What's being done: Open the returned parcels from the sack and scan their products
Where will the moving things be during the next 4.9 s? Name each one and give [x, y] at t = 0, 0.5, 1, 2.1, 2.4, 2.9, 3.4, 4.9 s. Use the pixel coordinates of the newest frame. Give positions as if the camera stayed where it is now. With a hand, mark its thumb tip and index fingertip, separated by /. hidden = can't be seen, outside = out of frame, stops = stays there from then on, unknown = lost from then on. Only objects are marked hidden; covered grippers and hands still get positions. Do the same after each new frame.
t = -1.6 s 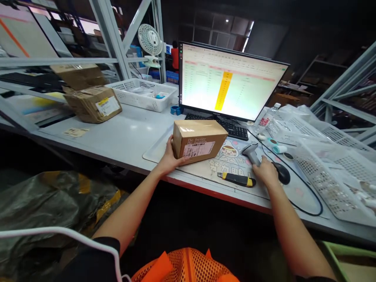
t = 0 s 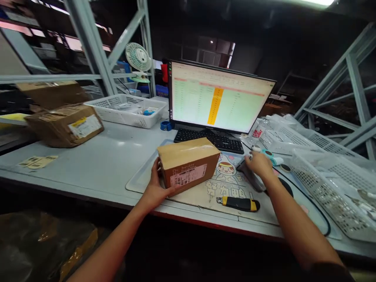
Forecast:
gray barcode scanner: [249, 173] [249, 168] [248, 163] stops
brown cardboard parcel: [189, 165] [187, 165] [188, 165] [185, 171] [185, 171] [186, 172] hidden [195, 172]
black and yellow utility knife: [239, 204] [239, 204] [239, 204] [236, 172] [236, 179] [241, 193] [252, 200] [263, 199]
left hand: [179, 184]/[157, 158] [179, 183]/[158, 157] [178, 182]/[158, 156] [170, 189]/[173, 173] [170, 190]/[174, 173] [171, 192]/[172, 170] unknown
right hand: [243, 157]/[245, 155] [229, 150]/[228, 149] [225, 166]/[223, 160] [222, 158]/[222, 166] [222, 156]/[223, 164] [224, 170]/[223, 174] [240, 175]/[240, 177] [234, 176]/[239, 182]

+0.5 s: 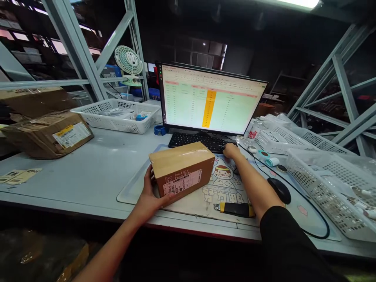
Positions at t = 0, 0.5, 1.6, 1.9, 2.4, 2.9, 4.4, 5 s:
brown cardboard parcel: [182, 172] [183, 171] [179, 178] [180, 178] [181, 179] hidden [190, 178] [195, 190]
black and yellow utility knife: [235, 209] [235, 209] [232, 177] [232, 185] [238, 200] [250, 206] [260, 207] [254, 182]
left hand: [173, 191]/[150, 165] [173, 190]/[151, 164] [163, 200]/[167, 181] [164, 200]/[168, 180] [165, 202]/[167, 178] unknown
right hand: [225, 152]/[224, 151] [221, 170]/[219, 163] [217, 163]/[218, 171] [217, 161]/[219, 169] [219, 177]/[219, 180] [236, 180]/[236, 182] [229, 183]/[235, 189] [168, 166]/[174, 167]

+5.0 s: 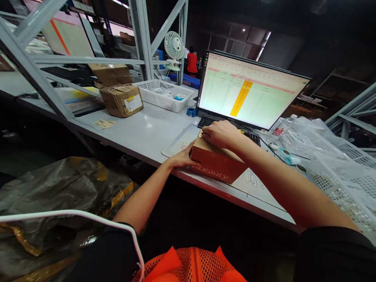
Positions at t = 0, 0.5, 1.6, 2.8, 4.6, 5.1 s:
black and yellow utility knife: [272, 156] [271, 144] [253, 178] stops
left hand: [200, 166]/[202, 146] [201, 165]/[203, 145] [229, 159]/[224, 149] [218, 150]/[224, 145] unknown
right hand: [205, 133]/[207, 137] [231, 146]/[233, 150] [232, 143]/[232, 139] [232, 130]/[236, 141] unknown

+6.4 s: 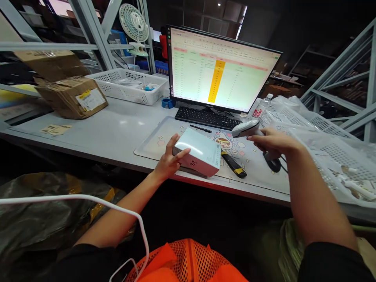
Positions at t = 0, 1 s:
gray barcode scanner: [250, 129] [240, 142]
pink and light blue product box: [198, 152] [180, 139]
left hand: [173, 158]/[190, 150] [174, 149]/[166, 137]
right hand: [245, 139]/[255, 144] [236, 132]/[241, 129]

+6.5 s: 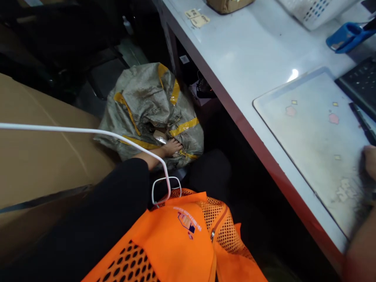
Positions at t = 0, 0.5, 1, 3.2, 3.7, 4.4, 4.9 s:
black and yellow utility knife: hidden hidden [356, 218] [356, 218] [356, 218] [358, 202] outside
brown cardboard parcel: hidden [95, 117] hidden [339, 122] [334, 119] [336, 127] [335, 141]
left hand: [177, 154]/[180, 149] [101, 102]/[78, 82] unknown

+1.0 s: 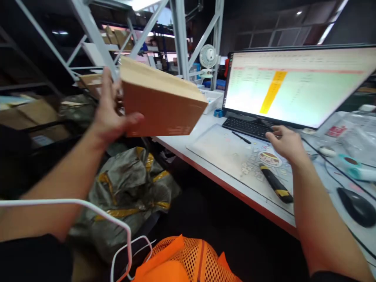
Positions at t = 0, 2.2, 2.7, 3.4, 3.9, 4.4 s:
black and yellow utility knife: [276, 183] [276, 183] [276, 183] [267, 173] [270, 162] [273, 165]
right hand: [267, 135]/[271, 130] [290, 150]/[298, 150] [278, 144]/[280, 142] [264, 172]/[265, 170] [257, 138]/[256, 146] [258, 140]/[257, 148]

